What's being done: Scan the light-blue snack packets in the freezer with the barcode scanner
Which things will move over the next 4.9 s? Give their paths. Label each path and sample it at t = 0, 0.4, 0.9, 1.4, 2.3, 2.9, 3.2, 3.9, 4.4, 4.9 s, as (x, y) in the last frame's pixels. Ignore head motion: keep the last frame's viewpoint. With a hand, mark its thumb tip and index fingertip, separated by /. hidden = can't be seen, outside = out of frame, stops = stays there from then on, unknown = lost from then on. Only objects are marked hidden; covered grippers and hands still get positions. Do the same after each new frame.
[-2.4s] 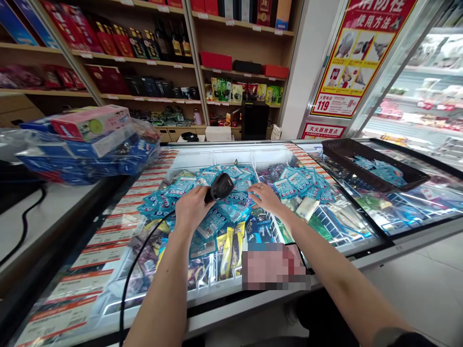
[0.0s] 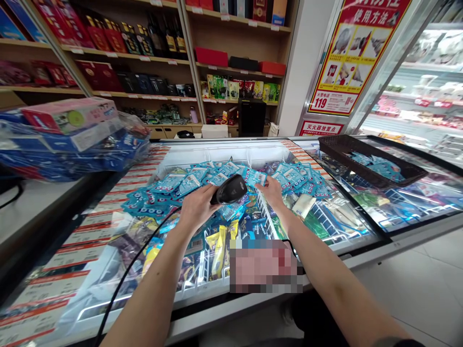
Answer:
black barcode scanner: (231, 190) (231, 189) (218, 181) (212, 181) (213, 183) (220, 186) (224, 187) (225, 188) (226, 188) (218, 183)
light-blue snack packet: (256, 178) (256, 179) (280, 177) (280, 174) hidden hidden hidden hidden hidden hidden
light-blue snack packet: hidden hidden hidden hidden (254, 188) (254, 181) (252, 178) (252, 179) (253, 179) (275, 173)
left hand: (221, 202)/(220, 192) (222, 202)/(220, 192) (212, 195)/(207, 188) (208, 194)/(201, 187) (209, 196)/(203, 188) (211, 198)/(209, 189) (216, 199)/(212, 190) (217, 200)/(215, 190) (217, 200)/(215, 191) (211, 197)/(207, 188)
right hand: (257, 184)/(261, 184) (257, 184)/(261, 185) (281, 177)/(283, 173) (270, 184)/(269, 181) (248, 196)/(261, 181) (254, 190)/(265, 167) (258, 184)/(261, 168) (258, 183)/(257, 174) (259, 184)/(258, 174) (280, 178)/(283, 166)

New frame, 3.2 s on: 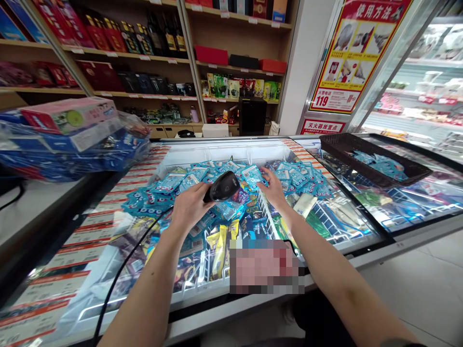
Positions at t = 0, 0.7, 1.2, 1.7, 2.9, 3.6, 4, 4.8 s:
black barcode scanner: (224, 187) (225, 187) (226, 188) (218, 183) (201, 178) (197, 177) (206, 180) (221, 186)
light-blue snack packet: (252, 177) (253, 179) (253, 179) (276, 172) hidden hidden hidden hidden
light-blue snack packet: hidden hidden hidden hidden hidden (236, 174) (245, 184) (265, 177)
left hand: (215, 199)/(212, 190) (217, 200)/(215, 190) (217, 199)/(215, 190) (211, 197)/(206, 188) (195, 192)/(189, 182) (190, 192)/(185, 183) (199, 194)/(195, 185) (212, 198)/(210, 188)
right hand: (259, 183)/(262, 168) (259, 183)/(258, 173) (259, 183)/(258, 173) (280, 177)/(284, 166) (255, 184)/(254, 174) (241, 183)/(240, 176) (247, 188)/(252, 181) (271, 181)/(273, 173)

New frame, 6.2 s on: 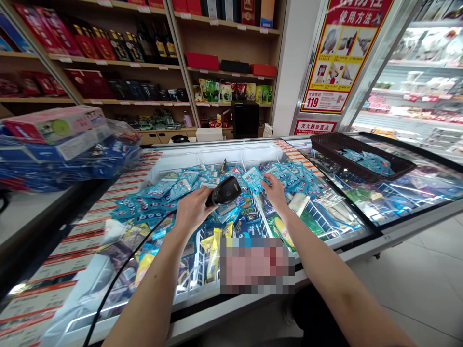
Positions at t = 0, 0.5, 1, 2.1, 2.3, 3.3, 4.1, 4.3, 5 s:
black barcode scanner: (226, 191) (224, 190) (217, 188) (213, 189) (213, 188) (217, 191) stops
light-blue snack packet: (253, 179) (259, 176) (286, 175) hidden hidden hidden hidden hidden hidden
light-blue snack packet: hidden (244, 183) (244, 183) (247, 186) (247, 187) (250, 181) stops
left hand: (216, 203)/(214, 193) (215, 202)/(213, 193) (208, 201)/(206, 191) (205, 202)/(202, 192) (205, 202)/(202, 192) (208, 202)/(206, 193) (210, 205)/(210, 194) stops
right hand: (262, 182)/(261, 175) (269, 179)/(269, 170) (282, 177)/(287, 171) (250, 197)/(250, 195) (251, 193)/(252, 187) (259, 187)/(260, 176) (262, 183)/(259, 174) stops

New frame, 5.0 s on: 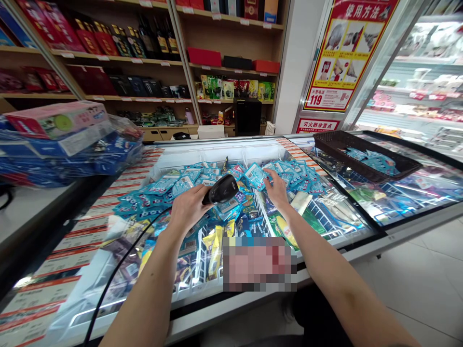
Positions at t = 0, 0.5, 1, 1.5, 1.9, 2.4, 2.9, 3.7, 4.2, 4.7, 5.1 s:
black barcode scanner: (222, 189) (217, 187) (214, 184) (209, 183) (210, 184) (213, 185) (215, 186) (221, 191) (222, 192) (221, 190) (218, 189)
light-blue snack packet: (255, 175) (282, 170) (286, 172) hidden hidden hidden hidden hidden hidden hidden hidden
light-blue snack packet: hidden hidden hidden hidden (236, 193) (238, 193) (248, 183) (251, 179) (251, 178) (259, 173) (274, 173)
left hand: (213, 202)/(212, 191) (208, 201)/(206, 189) (205, 198)/(202, 188) (202, 197)/(198, 188) (203, 197)/(199, 188) (204, 199)/(202, 190) (206, 200)/(204, 190) (210, 204)/(211, 192) (211, 204)/(211, 193) (211, 203)/(211, 191) (210, 201)/(207, 191)
right hand: (266, 179)/(264, 170) (284, 174)/(287, 168) (278, 176)/(279, 174) (246, 200)/(235, 192) (245, 203)/(239, 200) (248, 196)/(246, 187) (253, 189)/(254, 175) (261, 182)/(261, 176) (261, 181)/(261, 176) (269, 176)/(270, 168) (272, 176)/(278, 168)

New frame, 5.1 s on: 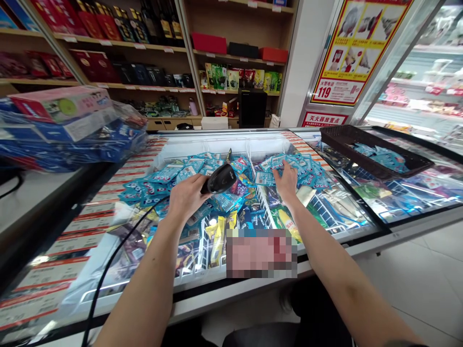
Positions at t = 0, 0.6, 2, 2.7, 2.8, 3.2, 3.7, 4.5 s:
black barcode scanner: (221, 179) (217, 179) (188, 180) (192, 181) (194, 181) (209, 186) (216, 188) (212, 186)
light-blue snack packet: hidden hidden hidden (231, 184) (233, 181) (248, 174) (249, 174) (255, 170)
left hand: (213, 191)/(210, 181) (208, 191)/(207, 180) (178, 196)/(175, 186) (183, 196)/(180, 185) (185, 196)/(182, 185) (198, 199)/(199, 187) (205, 201)/(205, 189) (203, 199)/(202, 187)
right hand: (276, 168)/(282, 161) (263, 178)/(265, 173) (232, 193)/(226, 183) (228, 192)/(239, 179) (231, 192)/(242, 180) (256, 181)/(257, 171) (257, 179)/(258, 170) (265, 175)/(265, 166)

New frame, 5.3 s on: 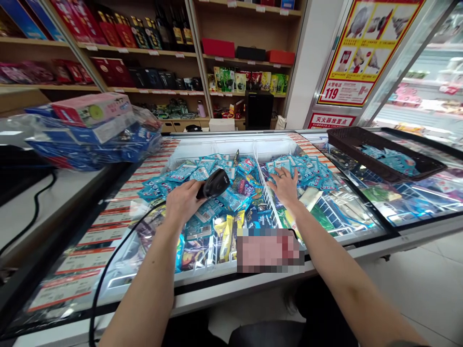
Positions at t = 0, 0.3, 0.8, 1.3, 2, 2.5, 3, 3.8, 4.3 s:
black barcode scanner: (215, 184) (213, 185) (205, 212) (230, 198) (223, 176) (223, 172) (229, 172) (240, 181) (240, 181)
light-blue snack packet: hidden hidden hidden hidden hidden (250, 179) (257, 175) (262, 170) (263, 168)
left hand: (207, 195)/(205, 185) (205, 196)/(203, 187) (189, 226)/(193, 211) (219, 210)/(220, 199) (219, 188)/(212, 181) (220, 183)/(213, 178) (223, 185)/(218, 178) (232, 191)/(229, 183) (232, 191)/(228, 183)
right hand: (268, 182)/(269, 176) (260, 190)/(255, 186) (260, 192)/(255, 189) (261, 194)/(256, 189) (245, 207)/(244, 187) (249, 186)/(250, 174) (262, 168)/(266, 171) (270, 174)/(274, 176) (271, 172)/(275, 172)

